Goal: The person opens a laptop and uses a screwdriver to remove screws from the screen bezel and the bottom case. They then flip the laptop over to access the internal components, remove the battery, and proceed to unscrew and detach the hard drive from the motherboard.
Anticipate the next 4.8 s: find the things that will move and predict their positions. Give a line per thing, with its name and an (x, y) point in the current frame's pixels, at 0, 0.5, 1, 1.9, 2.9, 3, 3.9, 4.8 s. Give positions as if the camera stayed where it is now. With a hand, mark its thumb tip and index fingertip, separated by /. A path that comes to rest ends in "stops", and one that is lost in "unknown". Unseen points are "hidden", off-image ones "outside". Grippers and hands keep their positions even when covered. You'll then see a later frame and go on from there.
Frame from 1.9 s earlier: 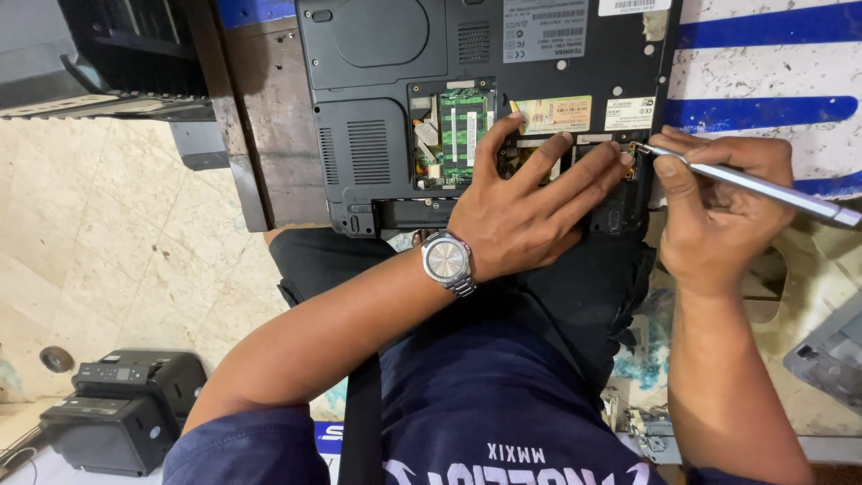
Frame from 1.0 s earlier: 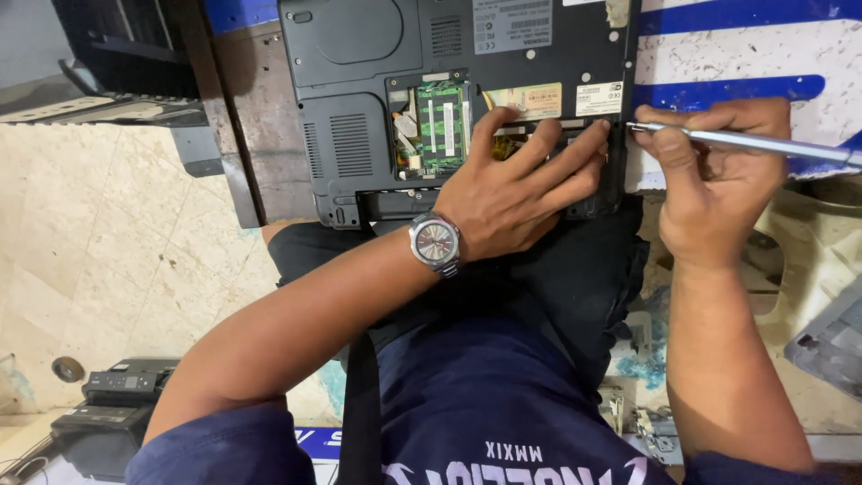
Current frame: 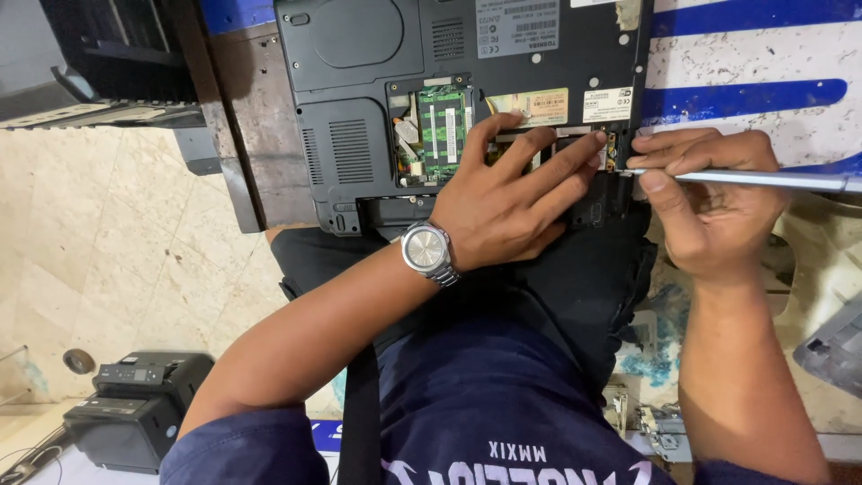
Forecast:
silver precision screwdriver: (748, 178) (735, 142) (713, 126) (728, 195) (747, 184) (746, 172) (743, 135) (738, 181)
left hand: (568, 198)/(592, 167) (579, 182)/(588, 161) (577, 173)/(577, 165) (580, 177)/(584, 162) (571, 194)/(600, 162) stops
right hand: (646, 167)/(679, 159) (633, 166)/(646, 159) (628, 156)/(643, 151) (632, 179)/(667, 176) (638, 170)/(668, 165) (636, 174)/(664, 166) (629, 164)/(650, 160) (629, 185)/(658, 174)

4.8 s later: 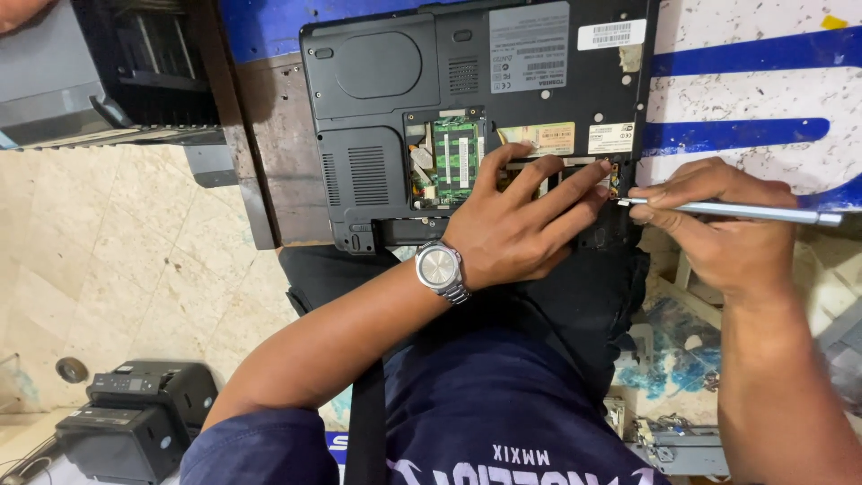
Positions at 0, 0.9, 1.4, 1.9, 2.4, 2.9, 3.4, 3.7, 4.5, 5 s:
silver precision screwdriver: (731, 210) (726, 221) (761, 207) (742, 190) (737, 179) (690, 158) (734, 190) (737, 206) (746, 202) (736, 185)
right hand: (629, 211)/(657, 201) (625, 208)/(655, 203) (655, 198)/(681, 186) (637, 189)/(655, 189) (638, 191)/(651, 190) (618, 191)/(636, 197) (634, 200)/(653, 189) (630, 206)/(653, 196) (639, 201)/(658, 186) (631, 200)/(642, 194)

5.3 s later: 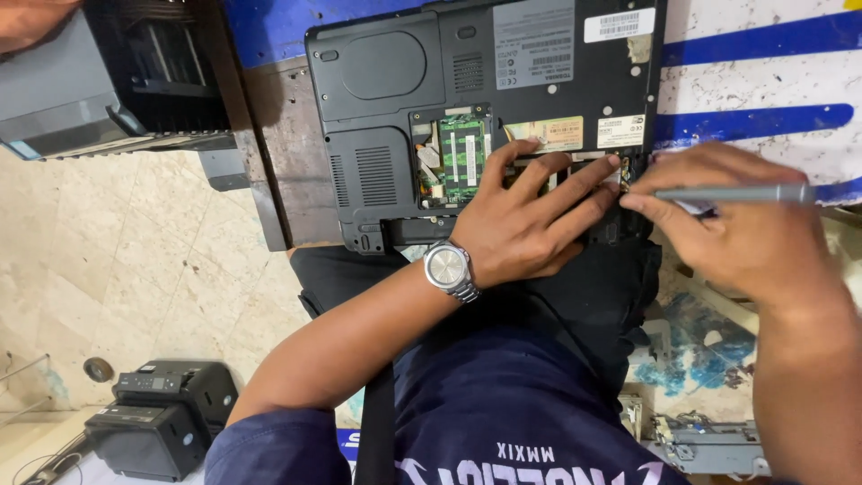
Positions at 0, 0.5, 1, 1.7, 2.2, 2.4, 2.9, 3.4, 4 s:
silver precision screwdriver: (725, 194) (747, 173) (796, 178) (719, 144) stops
black L-shaped laptop cover panel: hidden hidden hidden outside outside outside outside outside (460, 269)
left hand: (585, 221)/(614, 185) (581, 215)/(610, 184) (575, 221)/(611, 181) (569, 253)/(599, 214) (558, 267)/(578, 220) (558, 262)/(586, 204) (568, 259)/(589, 194) (565, 253)/(586, 189) (403, 246)/(352, 166)
right hand: (631, 206)/(638, 192) (663, 177)/(676, 166) (706, 154)/(712, 150) (691, 107)/(681, 146) (821, 47)/(842, 61) outside outside outside (587, 126)/(555, 100)

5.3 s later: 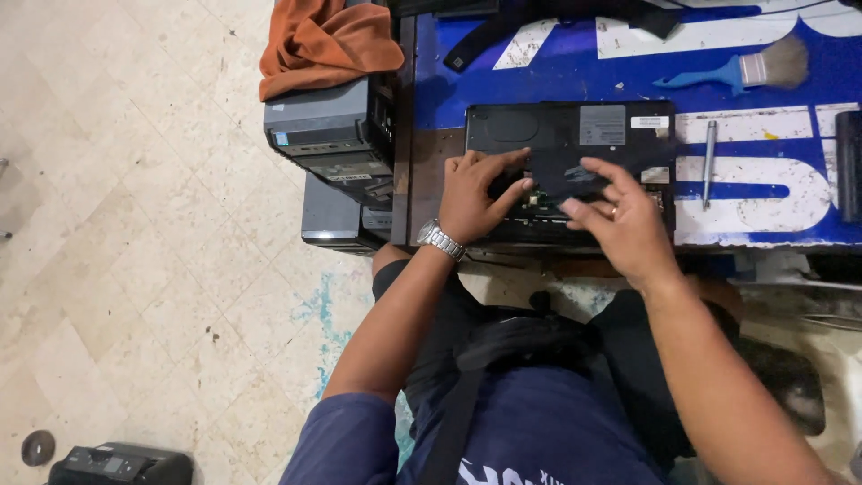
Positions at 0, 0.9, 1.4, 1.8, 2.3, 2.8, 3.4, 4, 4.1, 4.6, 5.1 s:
black L-shaped laptop cover panel: (587, 166) (581, 176) (589, 186) (594, 188) (589, 175) (585, 173) stops
left hand: (530, 187)/(528, 151) (547, 220)/(531, 139) (542, 205)/(537, 144) (533, 191)/(525, 133) (521, 185)/(516, 139) stops
right hand: (568, 209)/(588, 160) (661, 203)/(653, 182) (655, 190)/(650, 176) (663, 190)/(656, 180) (693, 187)/(687, 177) (670, 202)/(666, 199) (670, 206)/(674, 179) (674, 224)/(668, 204) (675, 223)/(665, 205) (678, 214)/(672, 205) (671, 222)/(667, 204)

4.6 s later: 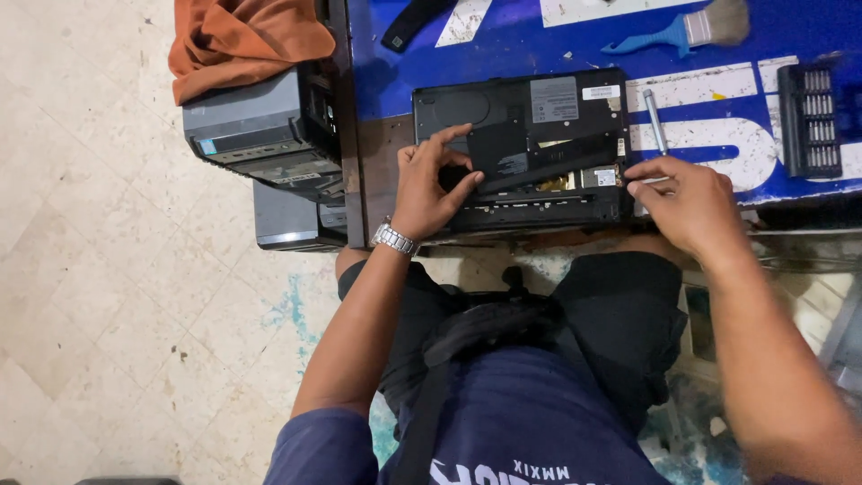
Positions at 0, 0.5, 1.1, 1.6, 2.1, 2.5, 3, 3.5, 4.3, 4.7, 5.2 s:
left hand: (480, 175)/(467, 129) (479, 175)/(466, 130) (482, 177)/(469, 131) (481, 175)/(472, 128) (482, 176)/(475, 128) (481, 174)/(476, 127) (486, 181)/(473, 122) (484, 181)/(476, 124) (483, 178)/(482, 127) (486, 182)/(480, 128) (492, 194)/(512, 155)
right hand: (635, 188)/(628, 179) (629, 196)/(624, 178) (643, 202)/(617, 189) (641, 195)/(624, 182) (630, 182)/(620, 129) (624, 155)/(619, 144) (622, 165)/(614, 153) (618, 170)/(612, 154) (618, 172)/(614, 153) (617, 173)/(613, 157) (620, 177)/(609, 165)

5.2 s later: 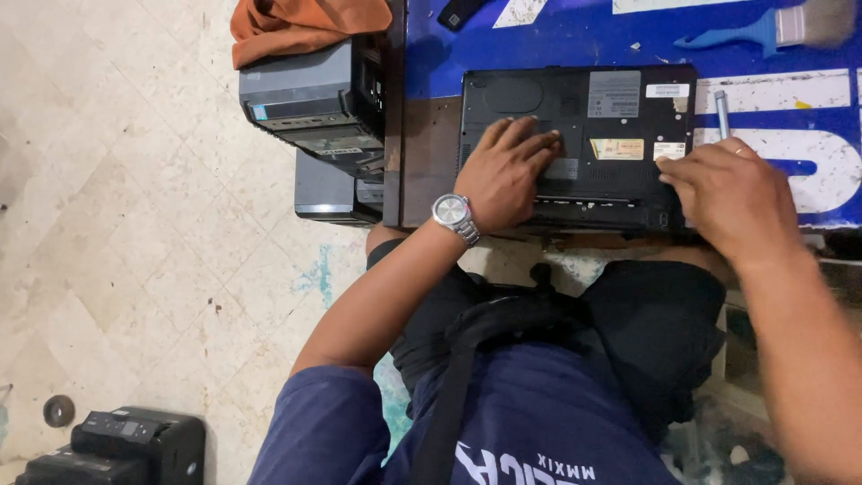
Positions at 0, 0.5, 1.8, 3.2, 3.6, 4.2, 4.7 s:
silver precision screwdriver: (723, 121) (723, 121) (723, 121) (755, 133) (665, 138) (718, 148) (697, 153)
left hand: (535, 187)/(562, 148) (549, 180)/(585, 146) (595, 204)/(594, 148) (596, 201)/(615, 161) (595, 207)/(606, 171) stops
right hand: (675, 182)/(665, 168) (672, 187)/(650, 168) (619, 194)/(638, 165) (760, 127)/(766, 118) (655, 143)/(703, 100) (714, 154)/(764, 108) (695, 168)/(722, 127)

